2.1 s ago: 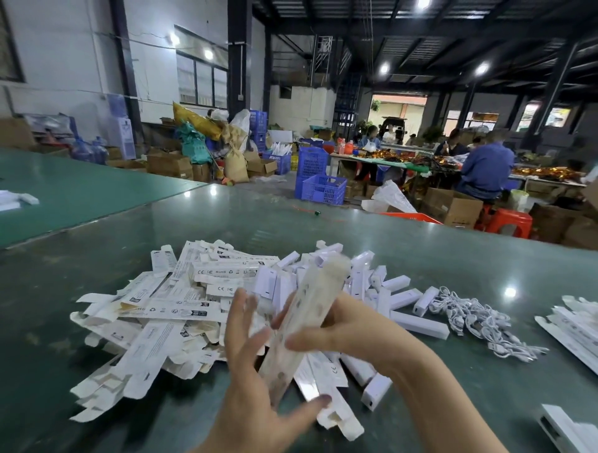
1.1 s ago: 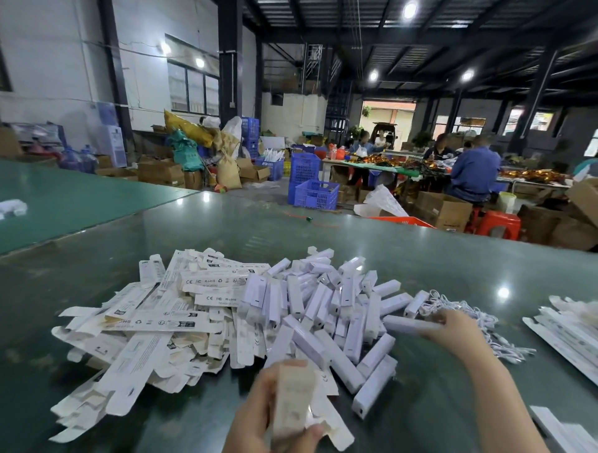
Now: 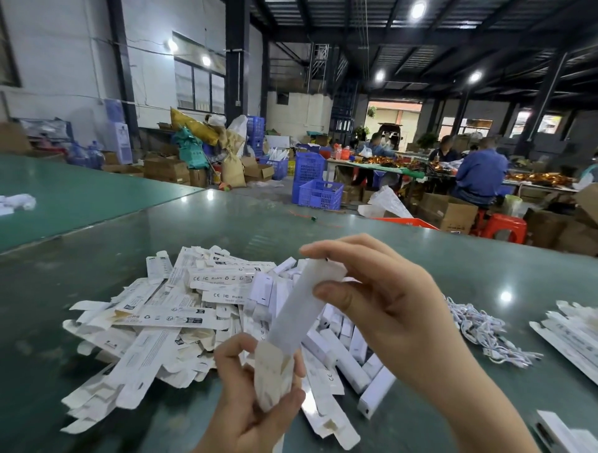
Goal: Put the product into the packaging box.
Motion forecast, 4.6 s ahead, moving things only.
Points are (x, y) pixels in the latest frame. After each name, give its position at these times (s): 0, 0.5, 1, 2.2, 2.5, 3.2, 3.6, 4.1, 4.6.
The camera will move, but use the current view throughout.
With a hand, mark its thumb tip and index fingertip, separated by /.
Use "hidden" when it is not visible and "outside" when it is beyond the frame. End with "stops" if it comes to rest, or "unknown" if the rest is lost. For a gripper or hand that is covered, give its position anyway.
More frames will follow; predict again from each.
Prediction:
long white packaging box: (274, 388) (275, 387) (259, 403) (274, 412) (276, 414) (277, 413) (274, 414) (272, 406) (278, 390)
white bar-shaped product: (304, 305) (301, 314) (282, 321) (298, 319) (291, 324) (285, 330) (276, 351) hidden hidden
left hand: (295, 385)/(262, 360) (297, 396)/(268, 357) (261, 369)/(264, 358) (318, 407)/(305, 352) (304, 402)/(294, 340) (331, 412)/(295, 339) (316, 398)/(288, 354) (313, 389)/(284, 340) (316, 400)/(287, 364)
right hand: (315, 285)/(296, 254) (307, 297)/(284, 249) (285, 298)/(277, 249) (299, 277)/(286, 240) (291, 283)/(278, 248) (279, 297)/(264, 261) (261, 328)/(244, 304) (279, 378)/(251, 374) (442, 342)/(447, 342)

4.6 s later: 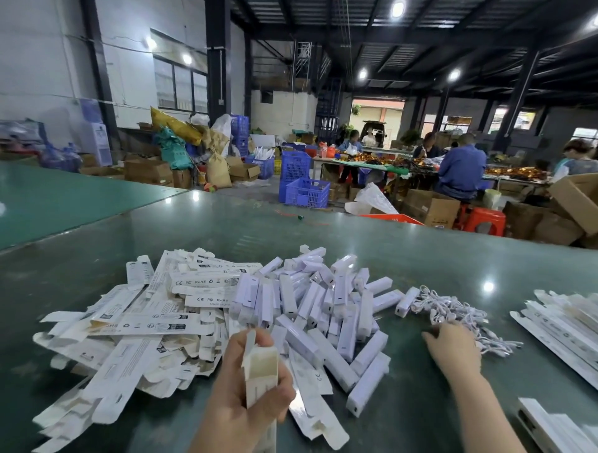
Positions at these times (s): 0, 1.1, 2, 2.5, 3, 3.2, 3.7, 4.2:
long white packaging box: (262, 397) (242, 410) (237, 409) (248, 409) (251, 418) (248, 417) (248, 430) (257, 434)
coiled white data cable: hidden (277, 382) (263, 344) hidden hidden hidden hidden hidden
left hand: (300, 406)/(271, 369) (286, 410)/(281, 384) (282, 378)/(275, 381) (299, 411)/(290, 388) (283, 399)/(269, 345) (269, 397)/(264, 372) (265, 381)/(277, 388) (269, 366)/(305, 349)
right hand: (428, 336)/(433, 335) (285, 400)/(245, 334) (267, 335)/(258, 316) (255, 373)/(242, 380) (273, 349)/(230, 367) (336, 310)/(283, 324) (244, 350)/(225, 347) (253, 379)/(243, 372)

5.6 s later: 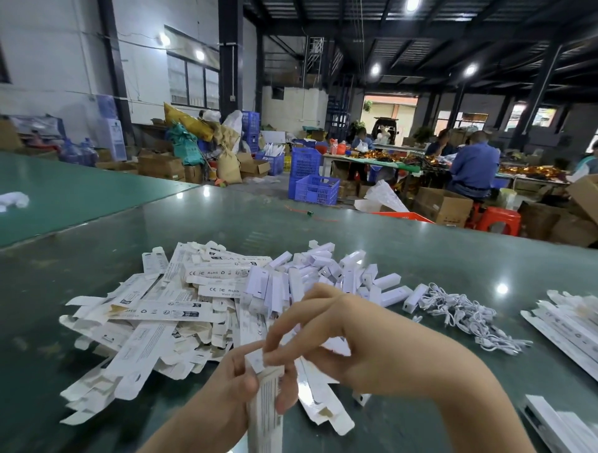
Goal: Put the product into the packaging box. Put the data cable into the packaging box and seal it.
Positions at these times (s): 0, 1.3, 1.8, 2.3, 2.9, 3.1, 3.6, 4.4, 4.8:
long white packaging box: (265, 406) (343, 376) (433, 396) (533, 419) stops
long white packaging box: hidden hidden hidden hidden hidden hidden (264, 279) (270, 332) (259, 339)
left hand: (267, 363)/(299, 373) (377, 361)/(387, 330) unknown
right hand: (300, 349)/(264, 364) (332, 331)/(322, 325) (314, 328)/(302, 333) (348, 313)/(322, 311) (324, 310)/(300, 313) (322, 308)/(298, 311) (278, 304)/(278, 260) (261, 329)/(275, 365) (262, 301)/(268, 273)

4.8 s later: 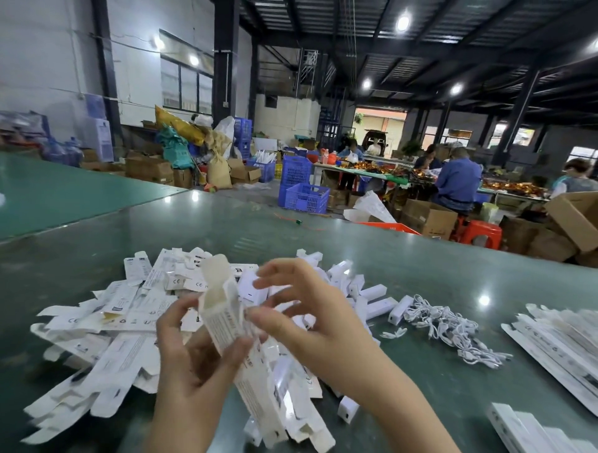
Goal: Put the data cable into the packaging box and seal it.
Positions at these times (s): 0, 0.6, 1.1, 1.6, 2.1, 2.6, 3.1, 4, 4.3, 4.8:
long white packaging box: (241, 353) (241, 346) (244, 346) (237, 359) (230, 352) (231, 351) (231, 349) (230, 373) (256, 338) (236, 374)
left hand: (246, 348)/(203, 309) (262, 364)/(246, 322) (253, 371)/(249, 326) (251, 360)/(258, 319) (241, 359)/(209, 315) (242, 365)/(222, 317) (242, 364)/(224, 306) (205, 312)/(213, 279) (219, 322)/(245, 307) (254, 356)/(259, 336)
right hand: (245, 314)/(252, 284) (250, 330)/(262, 291) (257, 315)/(247, 306) (260, 325)/(232, 322) (244, 312)/(233, 304) (249, 311)/(239, 305) (247, 310)/(237, 304) (268, 352)/(201, 305) (239, 355)/(231, 329) (345, 307)/(340, 287)

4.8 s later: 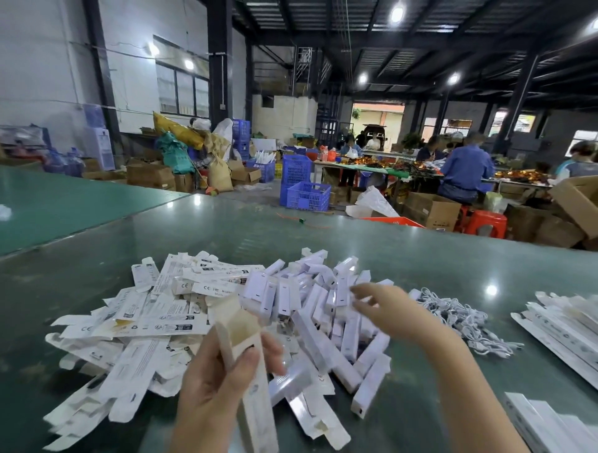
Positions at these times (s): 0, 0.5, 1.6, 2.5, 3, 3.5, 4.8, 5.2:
long white packaging box: (249, 374) (285, 388) (294, 395) (279, 402) (280, 415) (283, 419) (277, 409) (273, 412)
white bar-shaped product: (372, 352) (372, 352) (364, 393) (332, 278) (302, 320) (297, 342) hidden hidden
coiled white data cable: (399, 329) (399, 329) (399, 329) (399, 329) hidden hidden (322, 272) (266, 334)
white bar-shaped product: (371, 385) (371, 385) (380, 397) (421, 415) stops
left hand: (265, 356)/(269, 336) (318, 406)/(303, 346) (298, 389)/(293, 353) (306, 387)/(270, 364) (295, 385)/(261, 373) (297, 391)/(264, 366) (294, 384)/(274, 352) (280, 374)/(255, 367)
right hand: (352, 303)/(346, 284) (386, 311)/(389, 315) (368, 355)/(380, 350) (359, 252)/(346, 234) (327, 277)/(296, 233) (301, 310)/(285, 275) (327, 283)/(326, 277) (272, 335)/(255, 326)

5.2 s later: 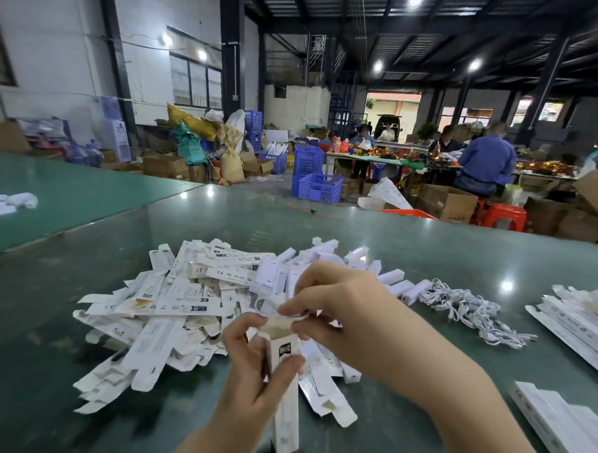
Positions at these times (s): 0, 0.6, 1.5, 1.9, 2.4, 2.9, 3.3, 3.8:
long white packaging box: (284, 385) (294, 389) (294, 381) (291, 389) (287, 384) (272, 377) (274, 375) (278, 382)
coiled white data cable: (278, 313) (287, 338) hidden hidden hidden hidden hidden hidden
left hand: (291, 352)/(268, 342) (316, 372)/(275, 358) (307, 363)/(274, 326) (307, 364)/(287, 331) (301, 365)/(286, 331) (288, 363)/(270, 317) (296, 368)/(276, 323) (300, 357)/(280, 335)
right hand: (284, 313)/(267, 305) (331, 343)/(292, 343) (300, 309)/(304, 328) (301, 342)/(267, 351) (297, 341)/(262, 341) (292, 341)/(276, 360) (350, 290)/(302, 301) (280, 328)/(271, 326)

